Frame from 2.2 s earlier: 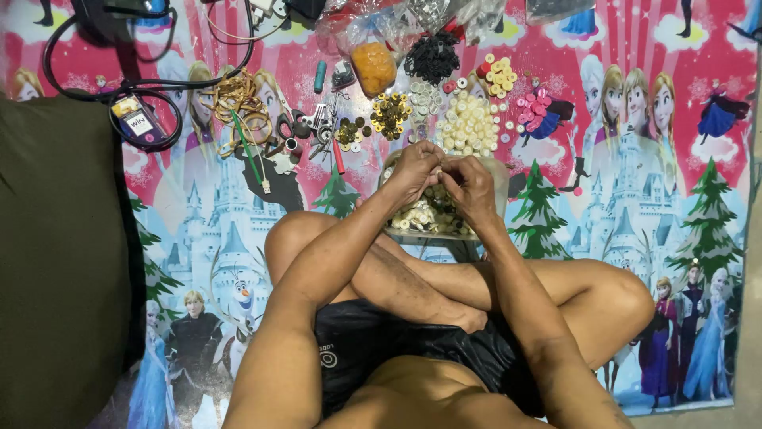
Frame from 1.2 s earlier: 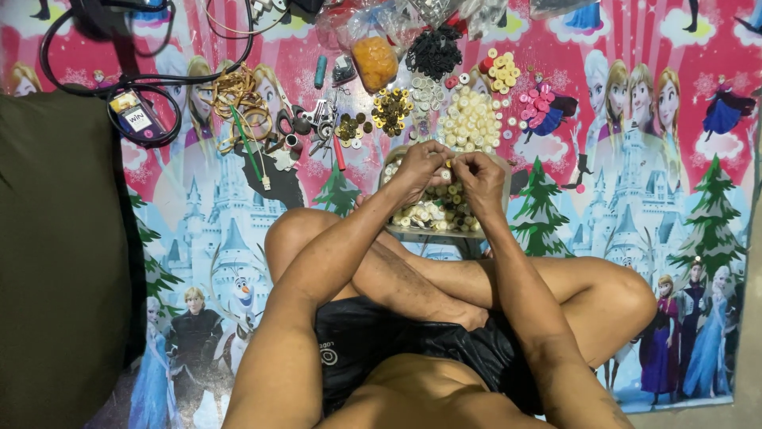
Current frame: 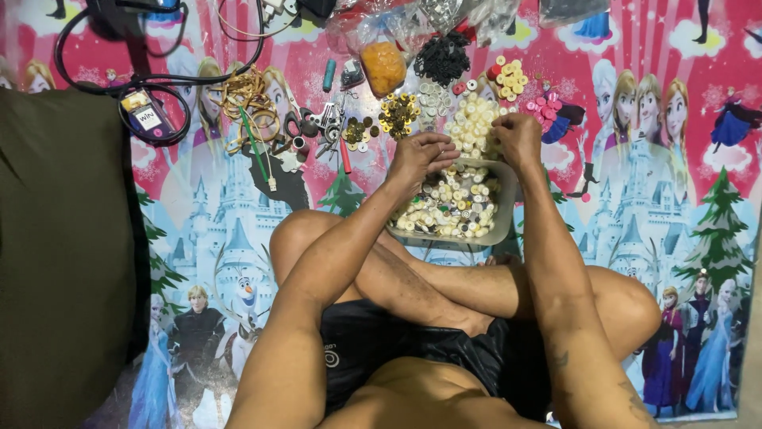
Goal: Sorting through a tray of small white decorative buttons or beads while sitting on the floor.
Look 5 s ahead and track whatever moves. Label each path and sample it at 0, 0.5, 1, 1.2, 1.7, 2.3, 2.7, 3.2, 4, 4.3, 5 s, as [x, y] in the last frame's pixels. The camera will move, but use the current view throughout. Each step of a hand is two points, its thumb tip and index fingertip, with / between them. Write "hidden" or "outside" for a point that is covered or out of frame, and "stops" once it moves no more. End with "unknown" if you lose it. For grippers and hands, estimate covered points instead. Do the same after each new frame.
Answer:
left hand: [442, 143]/[449, 138] [438, 140]/[451, 143] [447, 160]/[453, 152] [454, 162]/[457, 157] [453, 157]/[452, 155] [457, 154]/[457, 156] [458, 155]/[459, 156] [461, 156]/[460, 156] [460, 155]/[459, 163] [442, 188]/[437, 191] [433, 192]/[447, 186]
right hand: [489, 133]/[489, 127] [445, 157]/[445, 147] [452, 160]/[452, 153] [458, 159]/[458, 152] [452, 164]/[455, 150] [458, 159]/[460, 152] [456, 163]/[458, 153] [460, 163]/[463, 150] [486, 181]/[486, 180] [480, 202]/[478, 200] [467, 193]/[460, 180]

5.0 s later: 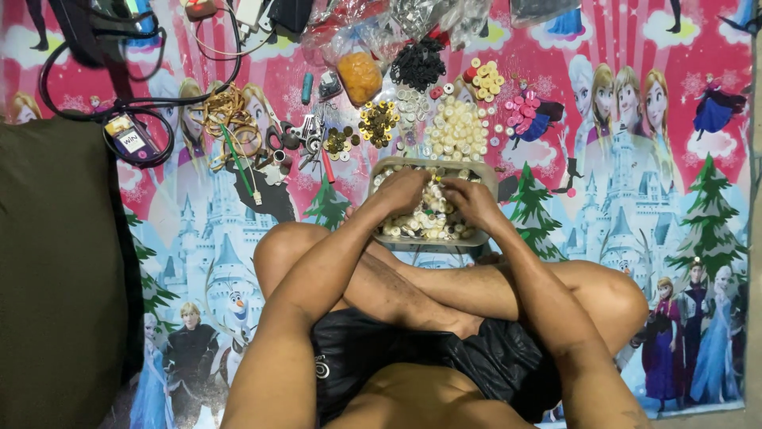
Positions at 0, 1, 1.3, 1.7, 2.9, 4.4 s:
left hand: [412, 197]/[427, 190] [423, 201]/[428, 198] [425, 200]/[425, 204] [438, 188]/[438, 186] [438, 190]/[441, 186] [433, 183]/[440, 176]

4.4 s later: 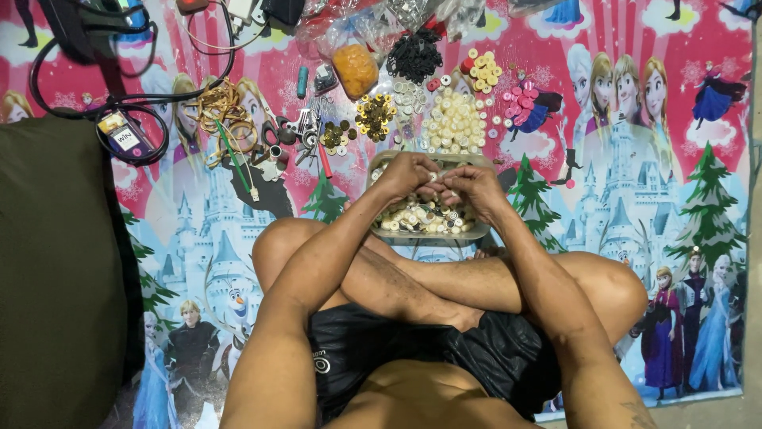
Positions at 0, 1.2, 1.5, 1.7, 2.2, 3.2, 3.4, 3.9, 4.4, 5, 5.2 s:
left hand: [431, 177]/[437, 170] [419, 135]/[423, 135] [427, 184]/[434, 180] [421, 190]/[434, 184] [416, 180]/[418, 178] [422, 183]/[423, 182] [421, 182]/[421, 183] [422, 179]/[426, 182] [423, 172]/[427, 176] [437, 180]/[438, 174] [430, 178]/[436, 174]
right hand: [446, 180]/[444, 175] [466, 113]/[458, 105] [474, 140]/[470, 134] [461, 184]/[457, 179] [451, 185]/[450, 177] [443, 176]/[440, 175] [436, 187]/[434, 178] [433, 195]/[439, 187] [442, 182]/[447, 176] [438, 181]/[441, 171] [435, 181]/[440, 172]

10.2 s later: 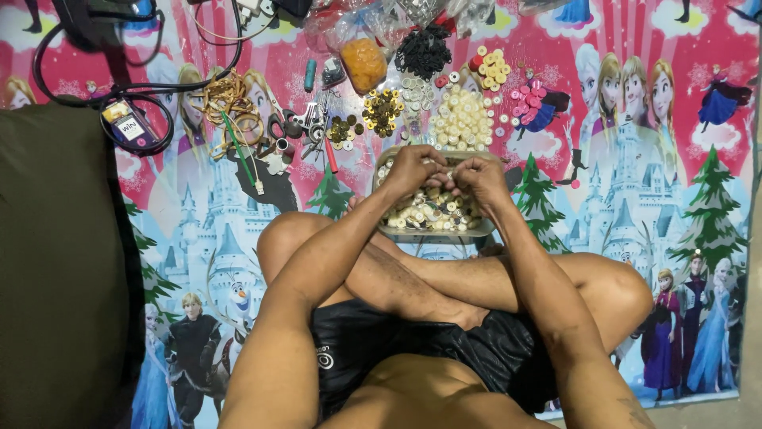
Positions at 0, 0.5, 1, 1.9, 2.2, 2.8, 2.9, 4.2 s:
left hand: [437, 166]/[445, 160] [442, 179]/[449, 160] [441, 168]/[453, 159] [435, 156]/[455, 143] [436, 150]/[454, 141] [448, 165]/[458, 172] [451, 168]/[459, 170] [449, 178]/[457, 168]
right hand: [454, 175]/[455, 169] [447, 170]/[445, 168] [457, 164]/[455, 164] [463, 156]/[449, 157] [465, 157]/[449, 157] [469, 186]/[458, 165] [467, 187]/[458, 169] [458, 183]/[459, 168]

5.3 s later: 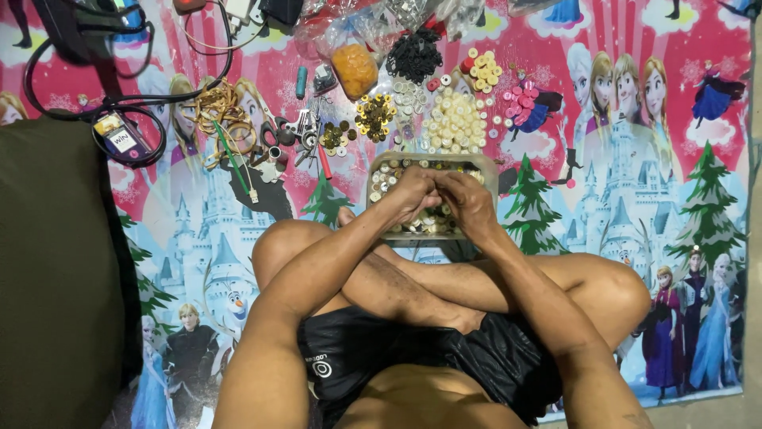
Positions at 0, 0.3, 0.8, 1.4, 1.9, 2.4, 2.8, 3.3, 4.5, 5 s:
left hand: [438, 190]/[453, 179] [439, 164]/[455, 153] [421, 136]/[433, 131] [419, 147]/[433, 146] [426, 199]/[436, 199] [430, 189]/[426, 188] [421, 186]/[422, 190] [421, 191]/[429, 192] [437, 190]/[437, 185] [429, 190]/[428, 194]
right hand: [438, 190]/[436, 180] [464, 155]/[464, 143] [472, 106]/[470, 99] [470, 168]/[469, 161] [451, 217]/[442, 202] [451, 188]/[449, 196] [451, 195]/[443, 190] [443, 198]/[439, 191] [439, 185]/[439, 183] [447, 186]/[449, 185]

